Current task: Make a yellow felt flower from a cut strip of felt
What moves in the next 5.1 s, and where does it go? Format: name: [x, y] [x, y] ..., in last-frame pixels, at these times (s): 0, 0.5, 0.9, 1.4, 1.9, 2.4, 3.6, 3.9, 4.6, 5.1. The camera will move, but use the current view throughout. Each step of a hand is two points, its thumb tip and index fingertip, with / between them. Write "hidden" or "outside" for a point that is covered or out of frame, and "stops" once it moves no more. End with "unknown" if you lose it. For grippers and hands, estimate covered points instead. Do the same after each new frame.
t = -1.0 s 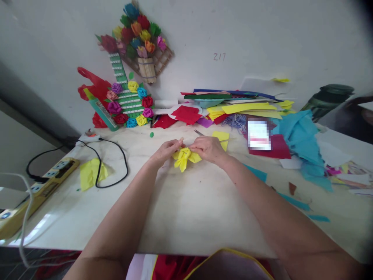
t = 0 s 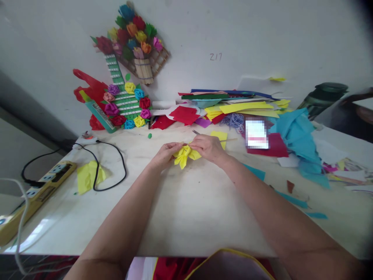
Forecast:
yellow felt flower: [185, 155] [185, 157] [183, 151] [181, 145] [187, 142] [188, 147] [187, 148] [187, 153] [188, 157] [188, 159]
thin wooden stick: [190, 145] [219, 139] [215, 139] [203, 138] [203, 138] [203, 138] [202, 138] [203, 138] [195, 142] [193, 144]
left hand: [183, 146]/[186, 146] [185, 150]/[187, 149] [180, 145]/[182, 145] [174, 140]/[177, 139] [180, 142]/[182, 138] [180, 142]/[182, 139] [180, 144]/[178, 144] [178, 141]/[182, 138] [186, 150]/[188, 144] [186, 149]/[187, 147]
right hand: [192, 146]/[188, 146] [191, 148]/[188, 150] [195, 145]/[189, 144] [197, 139]/[201, 146] [196, 140]/[199, 146] [199, 141]/[200, 146] [198, 143]/[198, 142] [197, 144]/[195, 142] [193, 144]/[191, 143] [193, 145]/[191, 145]

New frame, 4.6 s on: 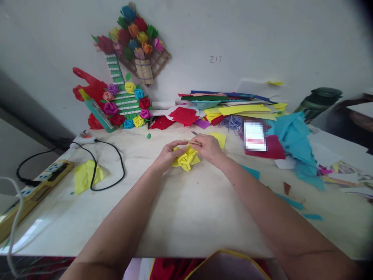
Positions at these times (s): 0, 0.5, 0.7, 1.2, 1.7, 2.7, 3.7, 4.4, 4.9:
thin wooden stick: [195, 143] [192, 145] [192, 146] [193, 147] [198, 139] [193, 145] [188, 148] stops
left hand: [186, 150]/[188, 144] [186, 150]/[186, 147] [186, 150]/[185, 150] [187, 152]/[188, 153] [184, 150]/[184, 152] [185, 151]/[186, 151] [186, 155]/[191, 154] [184, 150]/[187, 153] [183, 151]/[186, 154]
right hand: [193, 145]/[190, 144] [192, 145]/[190, 146] [191, 146]/[190, 146] [191, 146]/[189, 145] [194, 138]/[195, 143] [192, 146]/[185, 144] [191, 150]/[185, 148] stops

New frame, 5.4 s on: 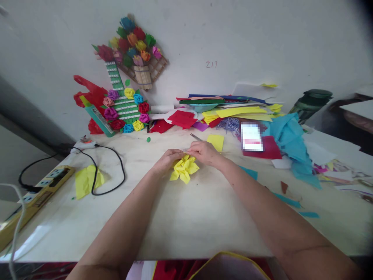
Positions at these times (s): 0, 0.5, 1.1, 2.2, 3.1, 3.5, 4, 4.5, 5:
thin wooden stick: [188, 152] [189, 152] [188, 152] [188, 152] [215, 150] [215, 150] [213, 150] [189, 154] [188, 153]

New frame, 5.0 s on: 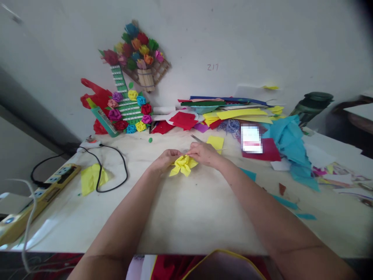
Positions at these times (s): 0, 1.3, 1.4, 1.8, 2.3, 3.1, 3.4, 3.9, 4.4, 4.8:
yellow felt flower: [183, 164] [189, 160] [189, 160] [189, 159] [188, 157] [190, 159] [189, 157] [187, 154] stops
thin wooden stick: [188, 154] [195, 150] [196, 151] [196, 150] [195, 148] [197, 151] [220, 150] stops
left hand: [183, 157]/[184, 158] [190, 152]/[189, 154] [190, 152]/[189, 154] [189, 151]/[189, 154] [188, 150]/[188, 153] [190, 152]/[189, 154] [189, 150]/[188, 154] stops
right hand: [190, 155]/[186, 156] [196, 152]/[192, 152] [195, 152]/[192, 152] [197, 150]/[192, 151] [196, 149]/[189, 149] [197, 151]/[192, 150] [197, 150]/[191, 149] stops

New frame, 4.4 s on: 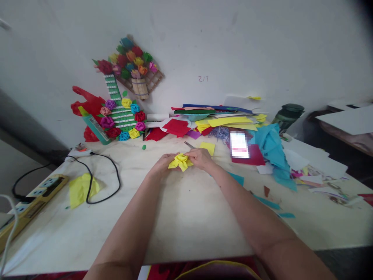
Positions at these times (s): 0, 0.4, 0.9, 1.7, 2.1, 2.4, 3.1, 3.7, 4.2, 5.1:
thin wooden stick: [210, 156] [210, 157] [189, 156] [190, 158] [189, 157] stops

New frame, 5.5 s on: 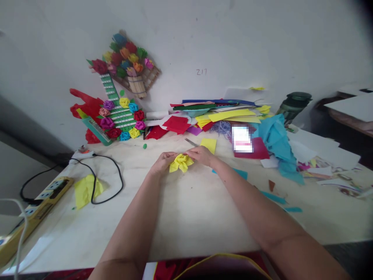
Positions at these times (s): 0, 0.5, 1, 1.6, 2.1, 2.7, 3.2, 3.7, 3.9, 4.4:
yellow felt flower: [181, 162] [180, 161] [180, 161] [181, 157] [179, 150] [185, 151] [183, 157] [186, 159] stops
thin wooden stick: [189, 152] [188, 152] [188, 153] [194, 147] [195, 145] [197, 143] [194, 146] [191, 145] [192, 145] [190, 141]
left hand: [179, 157]/[182, 158] [178, 154]/[180, 156] [179, 158]/[181, 154] [177, 156]/[179, 151] [175, 150]/[174, 147] [179, 151]/[179, 143] [178, 149]/[183, 149] [180, 152]/[182, 153] stops
right hand: [187, 152]/[185, 157] [187, 154]/[183, 155] [186, 154]/[184, 155] [192, 149]/[194, 150] [193, 147]/[196, 150] [193, 146]/[194, 148] [191, 149]/[192, 151] [190, 151]/[191, 151] [190, 151]/[192, 152] [188, 149]/[189, 146]

